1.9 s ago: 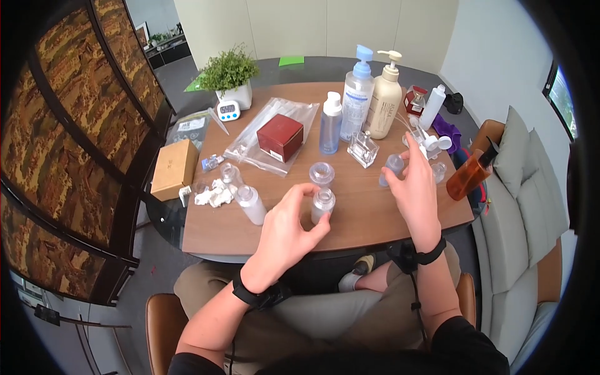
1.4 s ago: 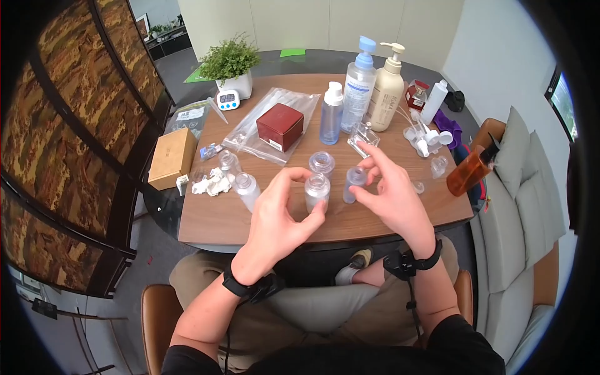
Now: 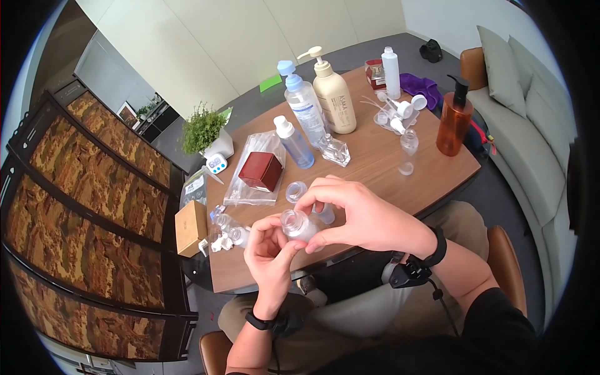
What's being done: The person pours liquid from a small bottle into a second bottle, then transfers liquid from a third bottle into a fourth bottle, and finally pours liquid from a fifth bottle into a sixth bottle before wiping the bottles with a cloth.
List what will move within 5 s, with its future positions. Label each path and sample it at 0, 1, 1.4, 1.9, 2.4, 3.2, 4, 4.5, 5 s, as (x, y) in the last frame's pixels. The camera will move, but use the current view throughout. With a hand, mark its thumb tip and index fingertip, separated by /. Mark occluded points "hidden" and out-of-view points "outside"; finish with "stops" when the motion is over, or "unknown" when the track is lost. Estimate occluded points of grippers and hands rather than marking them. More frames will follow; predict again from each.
small clear bottle: (299, 226) (335, 172) (334, 182) (335, 191) (326, 193) stops
small frosted bluish bottle: (324, 213) (324, 213) (323, 209) (312, 219) (304, 222) (300, 226) stops
left hand: (304, 239)/(280, 218) (312, 223)/(298, 203) (326, 219)/(307, 202) (320, 228)/(306, 212) stops
right hand: (307, 250)/(300, 213) (337, 188)/(339, 161) (336, 198)/(340, 173) (336, 204)/(336, 181) (332, 204)/(322, 186) (333, 201)/(317, 188) stops

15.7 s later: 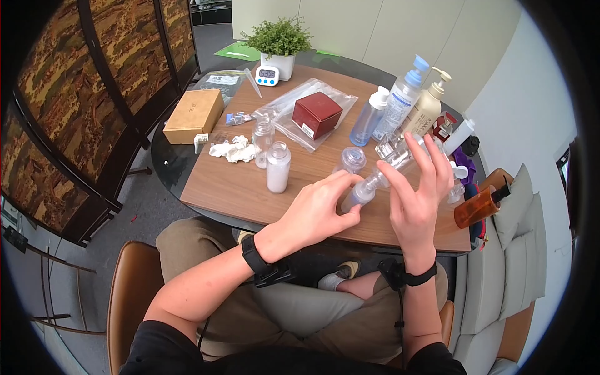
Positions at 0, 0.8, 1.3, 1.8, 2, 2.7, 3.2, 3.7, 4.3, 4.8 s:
small clear bottle: (389, 169) (397, 169) (394, 178) (387, 181) (384, 187) stops
small frosted bluish bottle: (359, 196) (360, 197) (356, 198) (356, 197) (357, 198) (361, 180) (365, 179) (391, 179) (410, 175) (407, 193)
wide-mouthed translucent bottle: (352, 161) (352, 161) (352, 161) (352, 161) (352, 161) (352, 161) (352, 161) (350, 162) (347, 164) (353, 197)
left hand: (356, 210)/(360, 183) (358, 212)/(361, 184) (352, 208)/(356, 185) (354, 209)/(353, 185) (356, 208)/(353, 187) (356, 194)/(350, 168) (350, 188)/(348, 166) (344, 179)/(345, 158) (348, 179)/(337, 148) (350, 209)/(345, 180)
right hand: (396, 181)/(382, 163) (396, 184)/(406, 159) (398, 184)/(412, 170) (392, 191)/(404, 175) (394, 190)/(407, 171) (372, 205)/(382, 177) (368, 203)/(379, 174) (381, 195)/(396, 169) (399, 187)/(418, 163) (400, 205)/(412, 183)

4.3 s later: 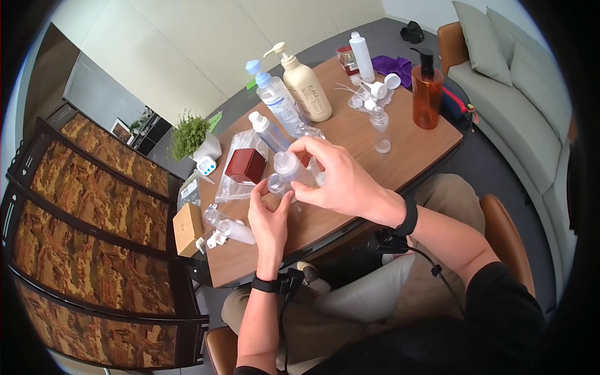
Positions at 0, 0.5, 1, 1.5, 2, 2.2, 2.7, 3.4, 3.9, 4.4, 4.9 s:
small frosted bluish bottle: (293, 170) (301, 185) (304, 192) (302, 190) (301, 189) (300, 188) (299, 187) (299, 186) (297, 187) (294, 189) (292, 188)
wide-mouthed translucent bottle: (278, 187) (293, 209) stops
left hand: (289, 195)/(265, 182) (299, 218)/(281, 201) stops
right hand: (293, 186)/(291, 156) (305, 198)/(297, 176) (312, 202)/(299, 185) (312, 200)/(292, 186) (313, 196)/(289, 184) (313, 195)/(288, 184) (312, 195)/(287, 184) (314, 194)/(287, 183) (313, 193)/(285, 183) (310, 191)/(282, 186) (307, 191)/(280, 188)

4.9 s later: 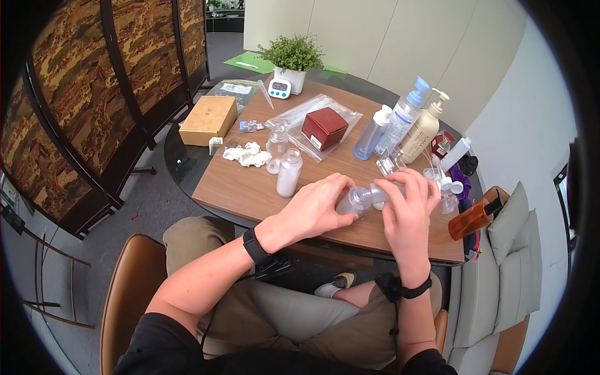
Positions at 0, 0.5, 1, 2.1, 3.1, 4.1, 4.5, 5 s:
small frosted bluish bottle: (385, 192) (385, 189) (384, 188) (386, 187) (436, 176) (409, 186) stops
wide-mouthed translucent bottle: (355, 201) (355, 201) (354, 202) (352, 202) (355, 203) (358, 203) (361, 206) (371, 212)
right hand: (389, 204)/(382, 184) (386, 202)/(377, 184) (385, 203)/(374, 183) (386, 202)/(377, 183) (426, 183)/(442, 169) (422, 196)/(429, 190) (396, 200)/(400, 194) (370, 224)/(390, 204)

